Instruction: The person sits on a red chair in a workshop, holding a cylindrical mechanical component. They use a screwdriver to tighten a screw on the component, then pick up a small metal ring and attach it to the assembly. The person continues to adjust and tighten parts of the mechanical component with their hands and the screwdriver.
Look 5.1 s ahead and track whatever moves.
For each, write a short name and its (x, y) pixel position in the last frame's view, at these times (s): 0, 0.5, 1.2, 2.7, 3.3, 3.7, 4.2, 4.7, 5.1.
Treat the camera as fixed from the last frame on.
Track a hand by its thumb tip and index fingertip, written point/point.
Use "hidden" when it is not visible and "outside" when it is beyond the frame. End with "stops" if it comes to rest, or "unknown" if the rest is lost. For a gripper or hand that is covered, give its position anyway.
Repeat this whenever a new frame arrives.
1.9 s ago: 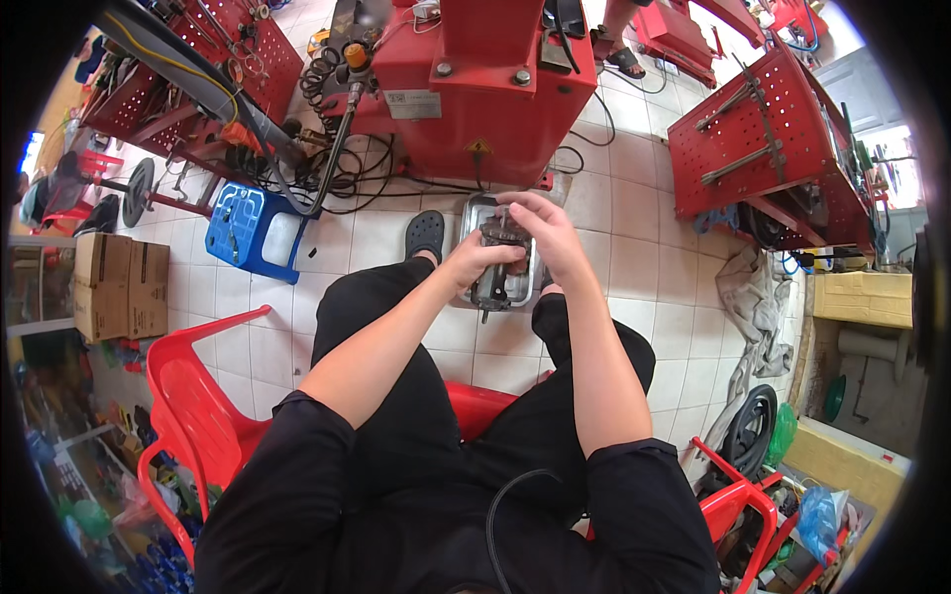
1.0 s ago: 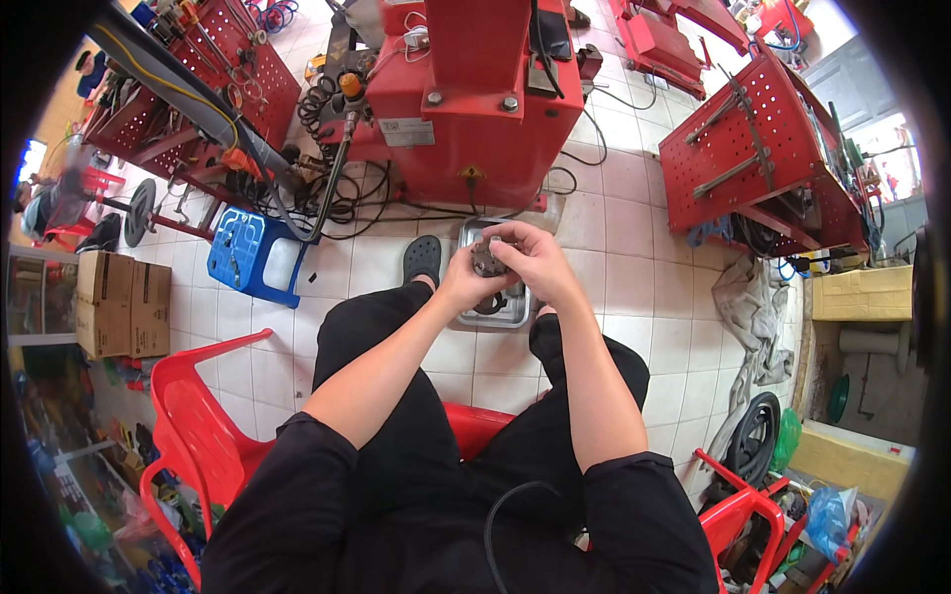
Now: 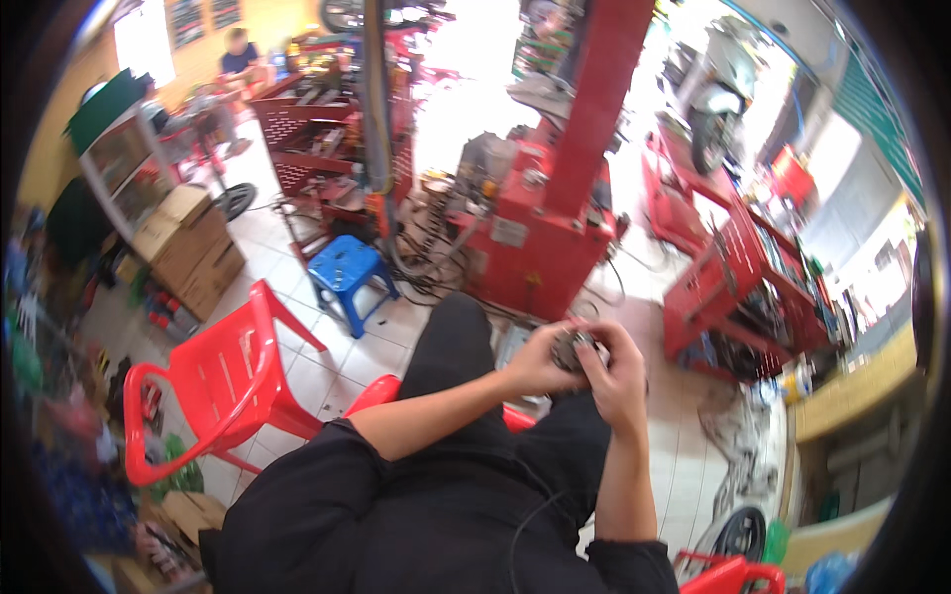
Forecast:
cylindrical metal assembly with sprocket: (571, 352) (567, 380) (558, 382) (556, 385) (591, 369) (574, 374) stops
small silver nut: (582, 340) (580, 372) (574, 372) (570, 379) (609, 363) (591, 364) stops
left hand: (588, 381)/(596, 336) (582, 407)/(590, 365) (573, 414)/(582, 368) (570, 416)/(577, 378) (604, 403)/(617, 360) (589, 408)/(603, 365) stops
right hand: (580, 347)/(583, 329) (577, 382)/(577, 358) (568, 386)/(574, 358) (571, 390)/(572, 367) (604, 372)/(606, 343) (585, 377)/(591, 350) stops

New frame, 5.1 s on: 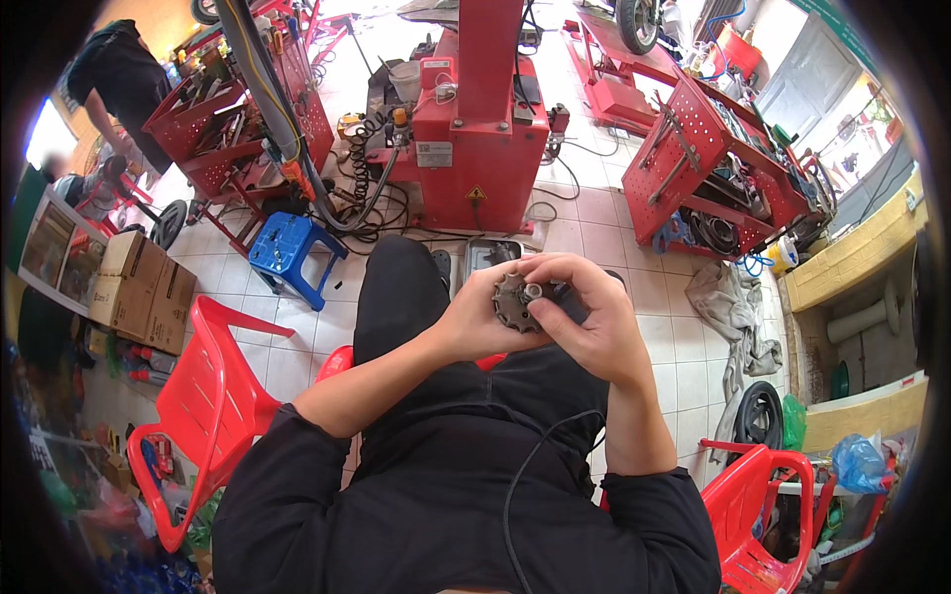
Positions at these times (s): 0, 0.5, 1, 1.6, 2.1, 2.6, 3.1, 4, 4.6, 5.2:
cylindrical metal assembly with sprocket: (519, 301) (522, 302) (520, 303) (519, 303) (519, 303) (520, 302) (519, 304) (518, 303) (492, 278) (444, 261)
small silver nut: (532, 291) (534, 292) (535, 293) (534, 296) (533, 295) (532, 295) (535, 298) (531, 295) (477, 233) (412, 188)
right hand: (541, 303)/(530, 271) (535, 311)/(532, 275) (536, 308)/(533, 276) (539, 312)/(533, 282) (539, 310)/(532, 280) (538, 310)/(531, 279) (538, 312)/(535, 284) (536, 309)/(535, 283) (566, 261)/(562, 253) (481, 338)/(463, 338)

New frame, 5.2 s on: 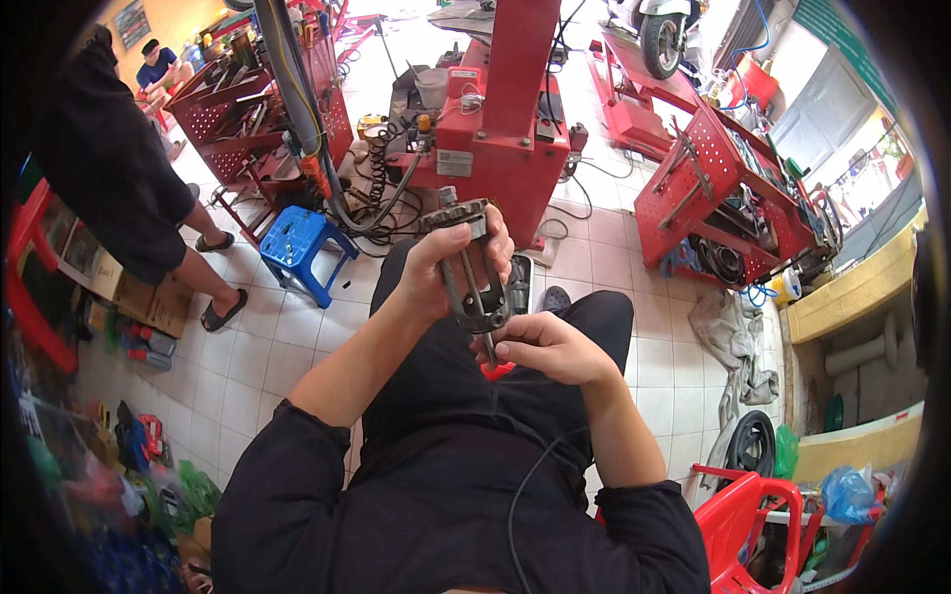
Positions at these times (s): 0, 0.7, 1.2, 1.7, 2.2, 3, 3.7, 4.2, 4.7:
cylindrical metal assembly with sprocket: (470, 270) (474, 276) (474, 276) (474, 276) (473, 275) (498, 293) (468, 259) (483, 262) (523, 218)
small silver nut: (447, 196) (456, 207) (457, 208) (456, 207) (456, 208) (502, 284) (455, 197) (467, 199) hidden
left hand: (455, 227)/(491, 226) (468, 257)/(500, 245) (469, 254)/(500, 245) (468, 250)/(498, 243) (472, 256)/(498, 244) (516, 338)/(526, 285) (437, 201)/(477, 215) (458, 207)/(501, 222) (518, 179)/(547, 205)
right hand: (497, 347)/(479, 347) (488, 356)/(477, 353) (487, 354)/(477, 353) (486, 353)/(482, 358) (489, 352)/(484, 355) (491, 361)/(490, 300) (499, 363)/(502, 294) (518, 318)/(513, 294) (510, 231)/(517, 226)

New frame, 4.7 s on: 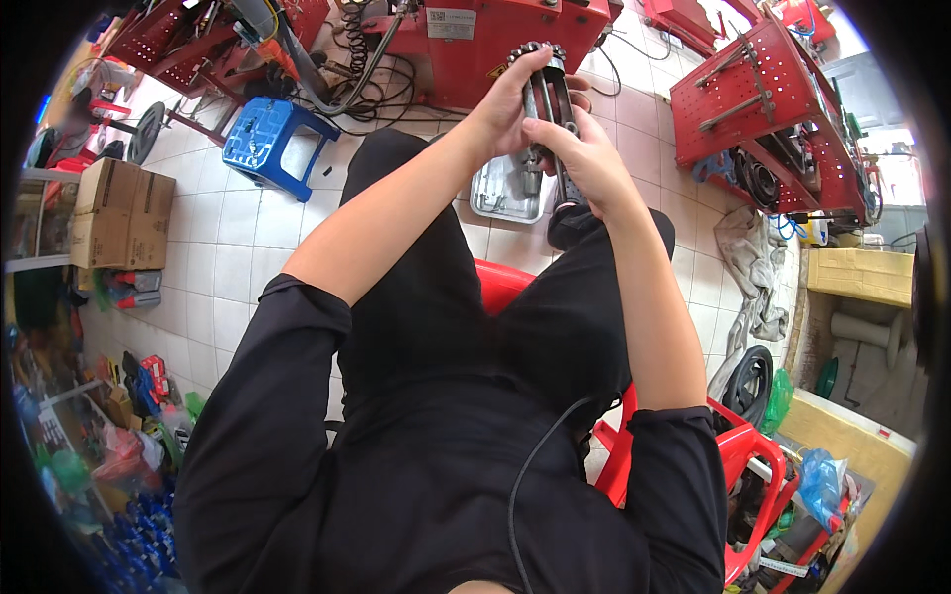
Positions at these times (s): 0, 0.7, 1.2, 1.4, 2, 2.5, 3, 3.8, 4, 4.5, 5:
cylindrical metal assembly with sprocket: (547, 104) (496, 93) (478, 79) (481, 77) (484, 89) (485, 92) (496, 102) (522, 179) (506, 164) (515, 181) (521, 188)
small silver nut: hidden hidden (470, 52) (471, 54) (471, 64) (473, 68) (485, 66) (499, 93) (479, 57) (483, 46) (499, 102)
short silver bolt: hidden hidden (492, 196) (492, 196) hidden hidden hidden (569, 255) (574, 305) (578, 319) (577, 296)
left hand: (541, 47)/(583, 88) (479, 57)/(514, 83) (452, 55)/(494, 75) (453, 53)/(495, 74) (450, 64)/(499, 86) (449, 68)/(498, 87) (466, 74)/(514, 91) (456, 125)/(560, 144) (426, 100)/(557, 130) (430, 102)/(565, 128) (463, 134)/(554, 163)
right hand: (526, 124)/(536, 113) (527, 167)/(525, 171) (504, 201)/(503, 199) (498, 207)/(498, 210) (485, 197)/(482, 198) (480, 205)/(477, 208) (486, 175)/(486, 180) (588, 279)/(601, 243) (596, 339)/(618, 307) (589, 355)/(617, 338) (559, 309)/(616, 282)

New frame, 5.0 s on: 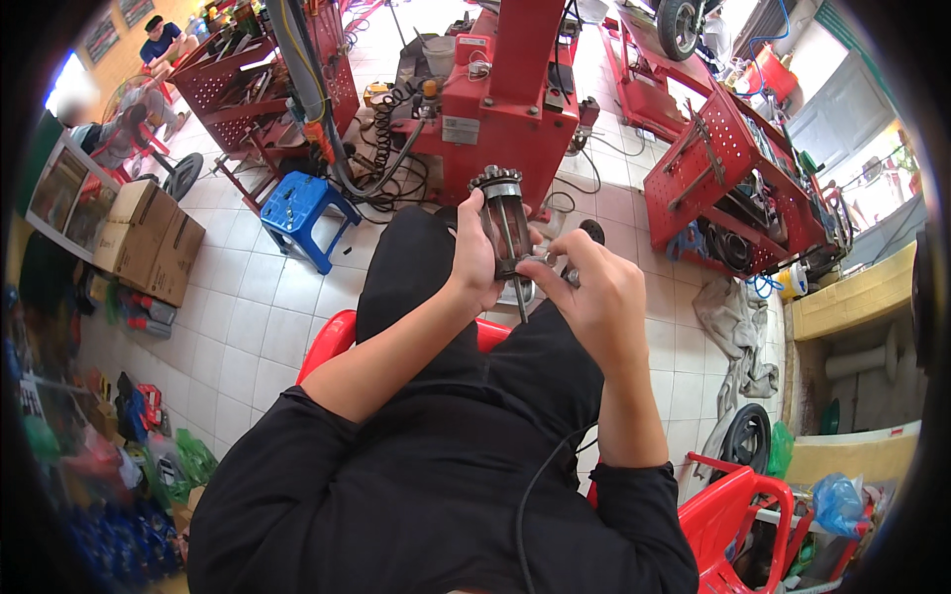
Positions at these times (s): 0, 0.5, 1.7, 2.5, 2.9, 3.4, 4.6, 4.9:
cylindrical metal assembly with sprocket: (505, 226) (508, 236) (514, 244) (515, 246) stops
small silver nut: (492, 172) (497, 181) (508, 190) (511, 192) stops
short silver bolt: (535, 261) (534, 264) (530, 280) stops
left hand: (471, 191)/(526, 211) (471, 198)/(527, 217) (483, 205)/(537, 229) (485, 209)/(538, 233) stops
right hand: (525, 269)/(558, 253) (549, 274)/(545, 250) (541, 291)/(545, 272) (544, 292)/(551, 276) (541, 293)/(552, 276) (539, 297)/(550, 283) stops

